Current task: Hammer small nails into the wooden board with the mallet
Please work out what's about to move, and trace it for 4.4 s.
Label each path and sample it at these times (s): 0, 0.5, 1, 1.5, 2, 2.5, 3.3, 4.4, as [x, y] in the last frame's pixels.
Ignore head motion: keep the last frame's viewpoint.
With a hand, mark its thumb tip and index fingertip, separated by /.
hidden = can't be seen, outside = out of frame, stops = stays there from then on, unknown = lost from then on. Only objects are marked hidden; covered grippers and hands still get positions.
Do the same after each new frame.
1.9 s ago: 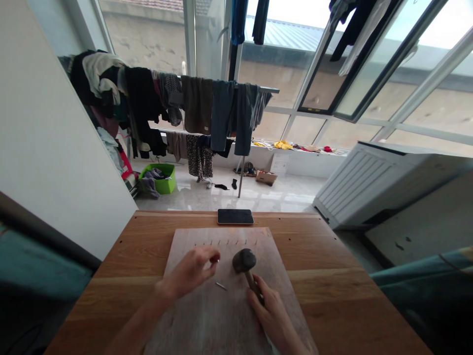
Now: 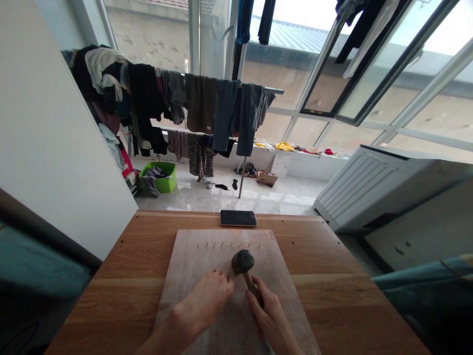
black rubber mallet: [251, 284] [250, 284] [231, 272] [222, 257] [219, 258] [215, 260] [253, 295] [350, 292]
pale wooden board: [231, 292] [231, 292] [231, 292] [231, 292] [231, 292] [231, 292] [231, 292] [315, 286]
small steel nail: [228, 281] [200, 244] [198, 244] [201, 246] [200, 246] [199, 246] [197, 246] hidden
small steel nail: [259, 246] [259, 246] [259, 246] [259, 246] [259, 246] [259, 246] [259, 246] [331, 241]
left hand: [221, 294]/[231, 292] [199, 243]/[201, 244] [198, 244]/[199, 239] [201, 244]/[201, 247] [199, 245]/[197, 251] [197, 246]/[197, 249] [194, 250]/[192, 237] [273, 329]/[284, 301]
right hand: [246, 289]/[244, 281] [246, 289]/[243, 280] [223, 274]/[220, 267] [213, 252]/[211, 257] [210, 254]/[209, 258] [209, 258]/[205, 258] [258, 304]/[254, 297] [385, 320]/[366, 303]

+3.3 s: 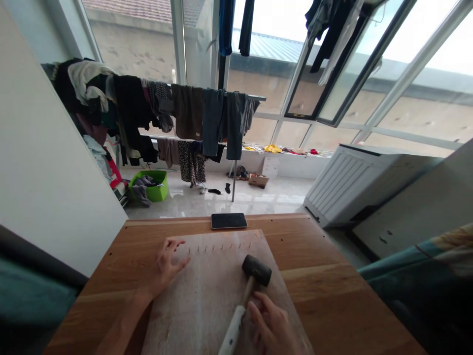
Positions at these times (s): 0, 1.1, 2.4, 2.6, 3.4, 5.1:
black rubber mallet: [246, 295] [335, 282] [287, 294] [287, 294] [287, 294] [171, 308]
pale wooden board: [222, 293] [305, 280] [258, 288] [258, 288] [258, 288] [158, 297]
small steel nail: [249, 245] [315, 236] [265, 243] [263, 238] hidden hidden
small steel nail: [223, 248] [223, 248] [223, 248] [223, 248] [244, 247] hidden
small steel nail: [214, 248] [214, 248] [214, 248] [214, 248] [236, 247] hidden
small steel nail: [206, 249] [206, 249] [206, 249] [224, 249] hidden hidden
left hand: [187, 256]/[185, 244] [266, 326]/[276, 297] [227, 244]/[226, 237] [230, 249]/[233, 247] [242, 246]/[245, 251] unknown
right hand: [250, 303]/[247, 298] [371, 307]/[353, 292] [269, 244]/[263, 242] [266, 239]/[259, 240] [257, 243]/[255, 250] [229, 318]/[217, 293]

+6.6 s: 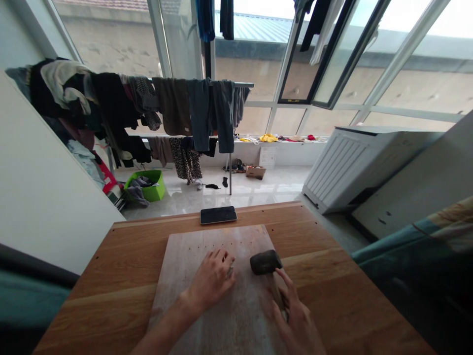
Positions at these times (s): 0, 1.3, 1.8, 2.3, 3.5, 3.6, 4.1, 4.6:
black rubber mallet: [274, 289] [275, 283] [279, 267] [279, 269] [277, 275] stops
left hand: [232, 274]/[235, 267] [251, 241]/[255, 242] [252, 243]/[256, 239] [246, 253]/[245, 246] [241, 239]/[244, 240] [241, 242]/[244, 244] [239, 243]/[246, 247] [242, 243]/[244, 243]
right hand: [277, 299]/[278, 269] [273, 292]/[269, 285] [273, 272]/[270, 267] [274, 275]/[273, 268] [274, 281]/[272, 273] stops

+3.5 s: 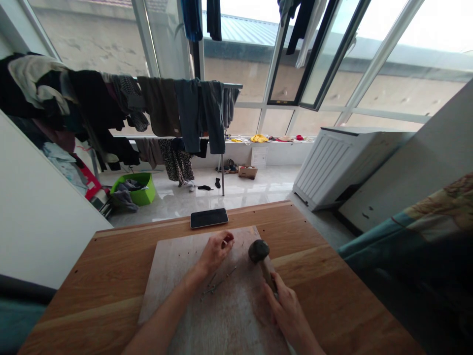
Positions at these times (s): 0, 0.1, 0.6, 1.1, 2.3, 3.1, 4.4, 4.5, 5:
black rubber mallet: [268, 276] [268, 276] [268, 275] [269, 276] [264, 283] [265, 280] [266, 280] [266, 280] [242, 267]
left hand: [233, 241]/[235, 242] [232, 245]/[235, 246] [231, 246]/[237, 250] [233, 246]/[235, 245] [233, 246]/[234, 248] [233, 249]/[231, 245] [222, 248]/[226, 248] [222, 249]/[224, 247] [221, 248]/[223, 251]
right hand: [265, 282]/[264, 274] [266, 282]/[264, 275] [266, 282]/[264, 274] [266, 282]/[264, 273] [262, 291]/[260, 282] [264, 290]/[262, 281] [263, 288]/[260, 280] [262, 288]/[260, 281] [237, 271]/[235, 265]

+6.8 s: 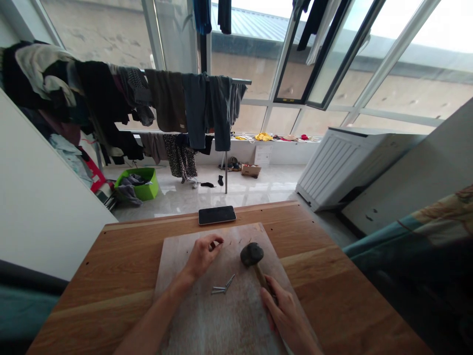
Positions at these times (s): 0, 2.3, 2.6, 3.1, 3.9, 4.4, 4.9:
black rubber mallet: [262, 281] [263, 286] [264, 286] [263, 285] [252, 278] [241, 272] [256, 280]
small steel nail: hidden hidden [240, 274] [236, 271] [213, 246] stops
small steel nail: hidden hidden hidden [235, 286] [235, 286] [235, 286] [241, 277]
left hand: [221, 245]/[223, 245] [230, 284]/[229, 286] [236, 285]/[231, 287] [226, 273]/[231, 276] [211, 248]/[214, 246] [211, 249]/[214, 237] [242, 288]/[247, 286]
right hand: [262, 286]/[256, 279] [264, 297]/[262, 287] [265, 296]/[261, 286] [265, 296]/[263, 287] [251, 286]/[246, 277] [240, 280]/[237, 271] [257, 290]/[254, 281]

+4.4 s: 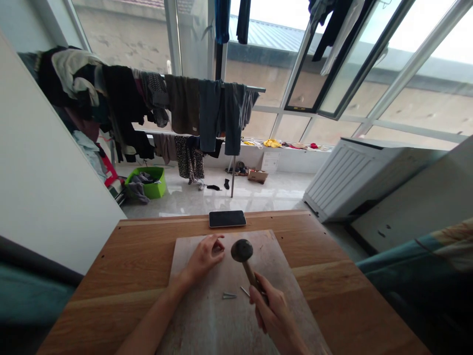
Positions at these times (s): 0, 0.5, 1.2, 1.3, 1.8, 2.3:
black rubber mallet: [252, 279] [267, 289] [270, 289] [269, 289] [262, 288] [239, 270]
small steel nail: [245, 292] [252, 284] [218, 249] stops
left hand: [222, 253]/[225, 240] [253, 296]/[258, 294] [215, 252]/[219, 251] stops
right hand: [253, 287]/[247, 277] [269, 299]/[264, 290] [270, 297]/[263, 291] [270, 298]/[263, 291] [259, 295]/[256, 286] [234, 274]/[231, 272]

